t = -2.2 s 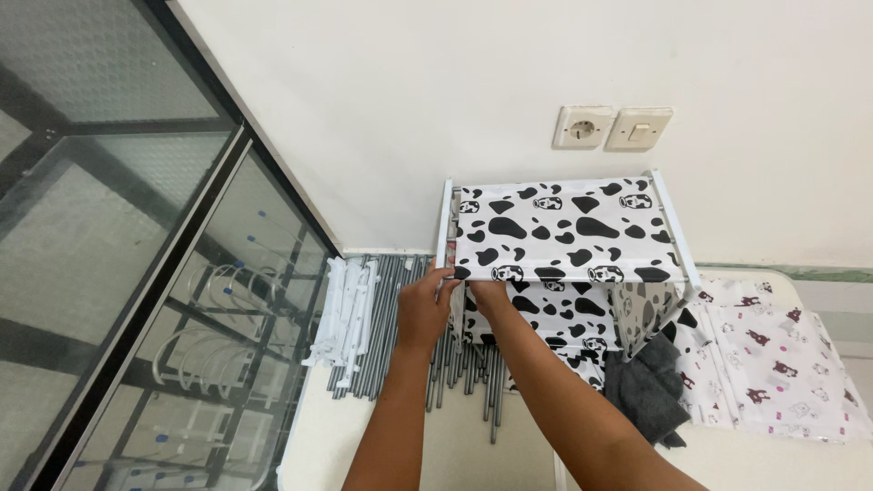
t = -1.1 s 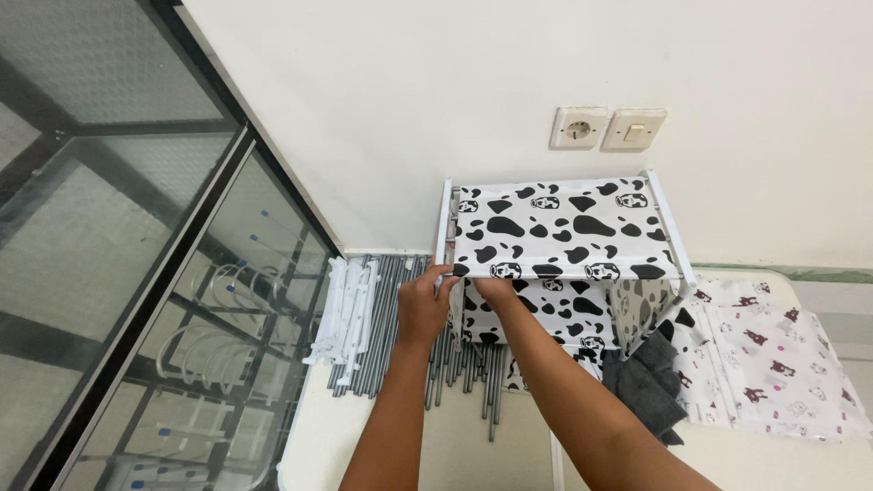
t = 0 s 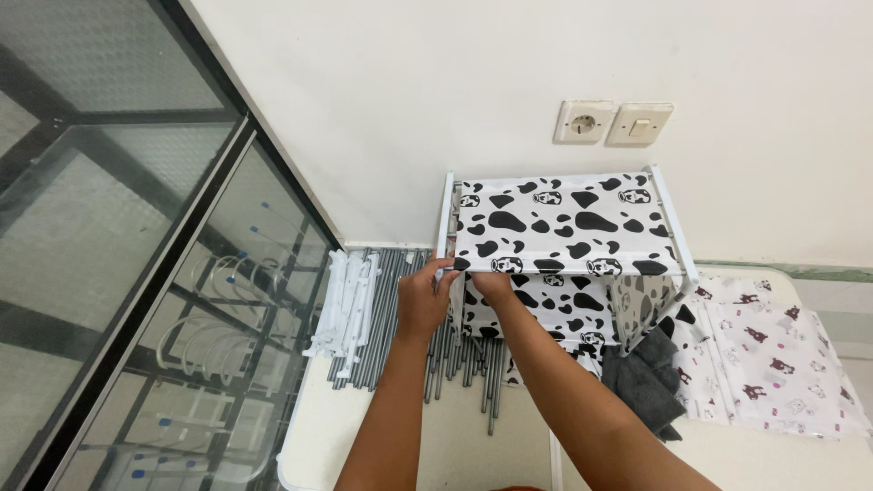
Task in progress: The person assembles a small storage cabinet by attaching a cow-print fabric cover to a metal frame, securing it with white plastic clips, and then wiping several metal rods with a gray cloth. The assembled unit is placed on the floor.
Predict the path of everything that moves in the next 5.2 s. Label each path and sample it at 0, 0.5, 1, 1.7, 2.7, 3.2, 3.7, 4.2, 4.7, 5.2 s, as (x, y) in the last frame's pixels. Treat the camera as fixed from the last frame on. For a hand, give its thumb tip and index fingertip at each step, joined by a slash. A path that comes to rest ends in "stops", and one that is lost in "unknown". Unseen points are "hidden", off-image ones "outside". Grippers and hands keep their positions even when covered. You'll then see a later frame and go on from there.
left hand: (458, 271)/(451, 261) (457, 272)/(451, 263) (456, 268)/(450, 259) (455, 274)/(425, 234) (449, 212)/(430, 199) (451, 212)/(449, 201) (452, 214)/(447, 203) (452, 220)/(447, 202) (452, 229)/(447, 211) (455, 220)/(456, 206)
right hand: (464, 256)/(458, 255) (469, 257)/(467, 253) (463, 253)/(457, 251) (467, 267)/(463, 269) (472, 240)/(470, 239) (470, 235)/(467, 234) (472, 235)/(469, 234) (472, 231)/(469, 229) stops

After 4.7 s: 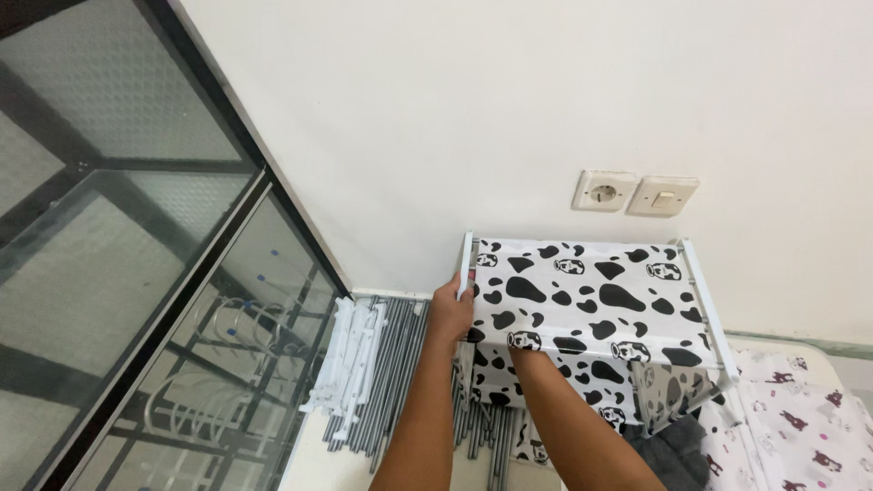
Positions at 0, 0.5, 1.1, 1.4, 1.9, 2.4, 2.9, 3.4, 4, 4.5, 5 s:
cow-print fabric shelf rack: (588, 322) (593, 308) (590, 309) stops
left hand: (471, 287)/(467, 266) (475, 277)/(475, 261) (474, 279)/(476, 264) (472, 274)/(450, 247) (477, 246)/(465, 231) (474, 243)/(466, 227) stops
right hand: (491, 279)/(487, 275) (491, 277)/(486, 273) (494, 278)/(488, 273) (501, 285)/(496, 282) (525, 324)/(518, 327) (484, 227)/(486, 224) stops

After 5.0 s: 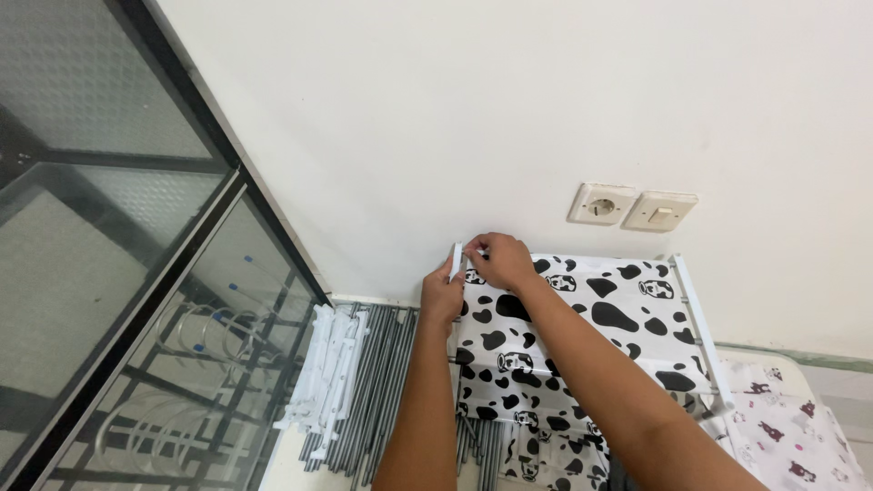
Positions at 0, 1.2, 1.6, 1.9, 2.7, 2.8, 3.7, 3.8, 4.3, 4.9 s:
left hand: (464, 272)/(457, 250) (434, 353)/(445, 349) (438, 352)/(452, 355) (439, 351)/(452, 356) (439, 351)/(449, 351) (439, 350)/(450, 351) (456, 372)/(456, 360) (455, 371)/(455, 359) (453, 370)/(453, 359) (451, 382)/(441, 341)
right hand: (469, 251)/(471, 251) (469, 365)/(459, 370) (471, 362)/(463, 370) (467, 365)/(459, 372) (466, 364)/(458, 368) (466, 365)/(458, 368) (498, 345)/(474, 368) (498, 345)/(476, 366) (513, 346)/(487, 367) (464, 360)/(457, 364)

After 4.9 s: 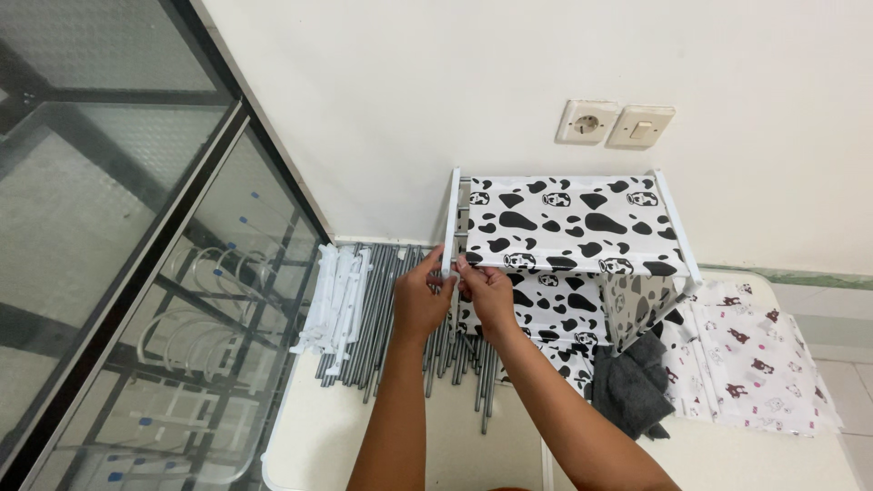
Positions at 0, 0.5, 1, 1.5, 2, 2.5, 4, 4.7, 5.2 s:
left hand: (451, 278)/(441, 241) (453, 275)/(444, 247) (456, 275)/(451, 256) (460, 270)/(451, 260) (461, 270)/(452, 258) (460, 270)/(453, 261) (454, 274)/(441, 242) (466, 274)/(456, 261) (467, 268)/(455, 260)
right hand: (462, 262)/(456, 268) (459, 263)/(453, 272) (461, 272)/(450, 277) (461, 250)/(457, 246) (457, 239)/(460, 239) (459, 238)/(455, 231) (462, 272)/(457, 272) (474, 241)/(467, 240) (461, 215)/(451, 212)

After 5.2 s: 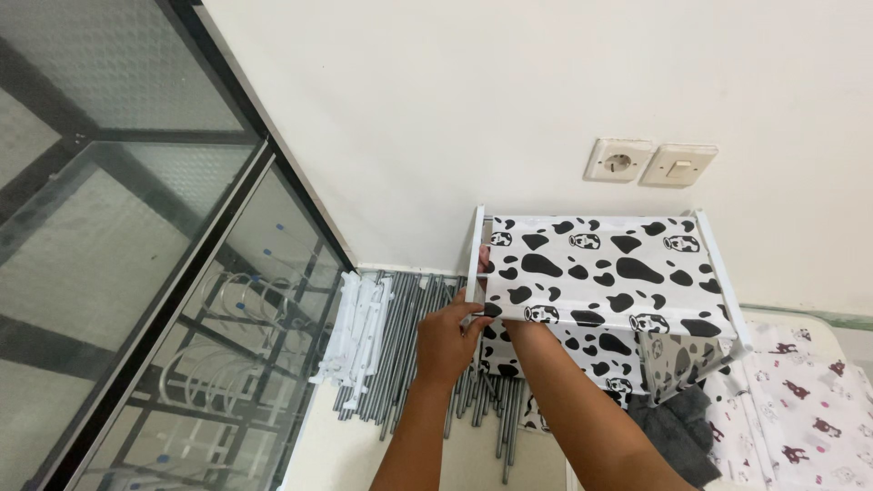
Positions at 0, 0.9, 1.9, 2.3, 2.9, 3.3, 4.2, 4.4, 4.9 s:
left hand: (492, 319)/(480, 309) (490, 322)/(477, 311) (494, 330)/(463, 288) (467, 279)/(459, 267) (473, 285)/(476, 272) (469, 285)/(471, 273) (468, 284)/(472, 277) (467, 259)/(452, 250) (482, 229)/(473, 214)
right hand: (487, 257)/(476, 252) (488, 265)/(483, 257) (505, 282)/(505, 280) (487, 242)/(490, 237) (490, 244)/(493, 235) (484, 276)/(480, 274) (479, 322)/(473, 313) (480, 290)/(480, 286) (489, 210)/(489, 207)

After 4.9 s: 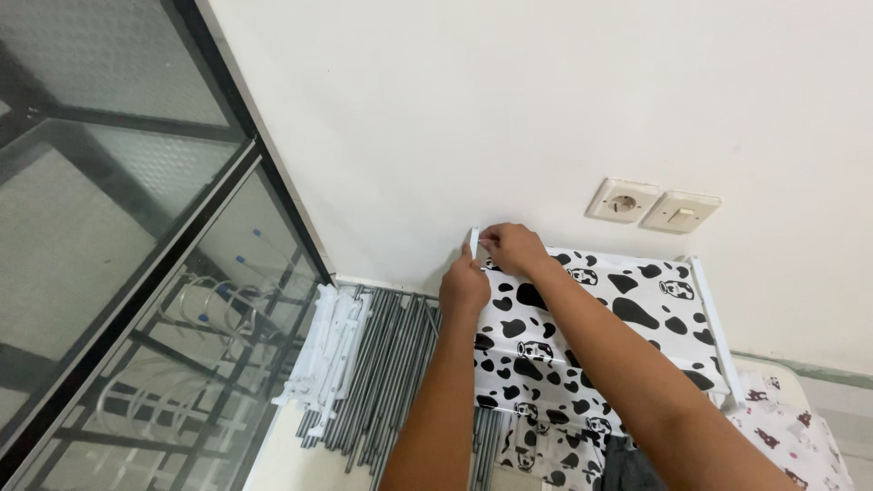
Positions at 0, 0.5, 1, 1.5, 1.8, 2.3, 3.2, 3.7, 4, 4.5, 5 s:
cow-print fabric shelf rack: (587, 337) (583, 340) (588, 341) (578, 342) (585, 340) (585, 339) (576, 334) (576, 342) (575, 342) (566, 342) (573, 338)
left hand: (476, 263)/(467, 246) (473, 270)/(467, 250) (477, 268)/(471, 250) (471, 270)/(465, 245) (481, 264)/(473, 240) (474, 248)/(483, 241) (475, 237)/(471, 234) (470, 288)/(466, 287) (467, 314)/(456, 299) (466, 308)/(450, 290) (466, 312)/(457, 319)
right hand: (484, 244)/(483, 242) (483, 246)/(482, 242) (498, 247)/(497, 230) (685, 285)/(697, 269) (705, 282)/(698, 273) (710, 282)/(693, 271) (698, 280)/(689, 271) (701, 295)/(697, 292) (703, 332)/(692, 320) (691, 326)/(679, 312) (696, 326)/(698, 332)

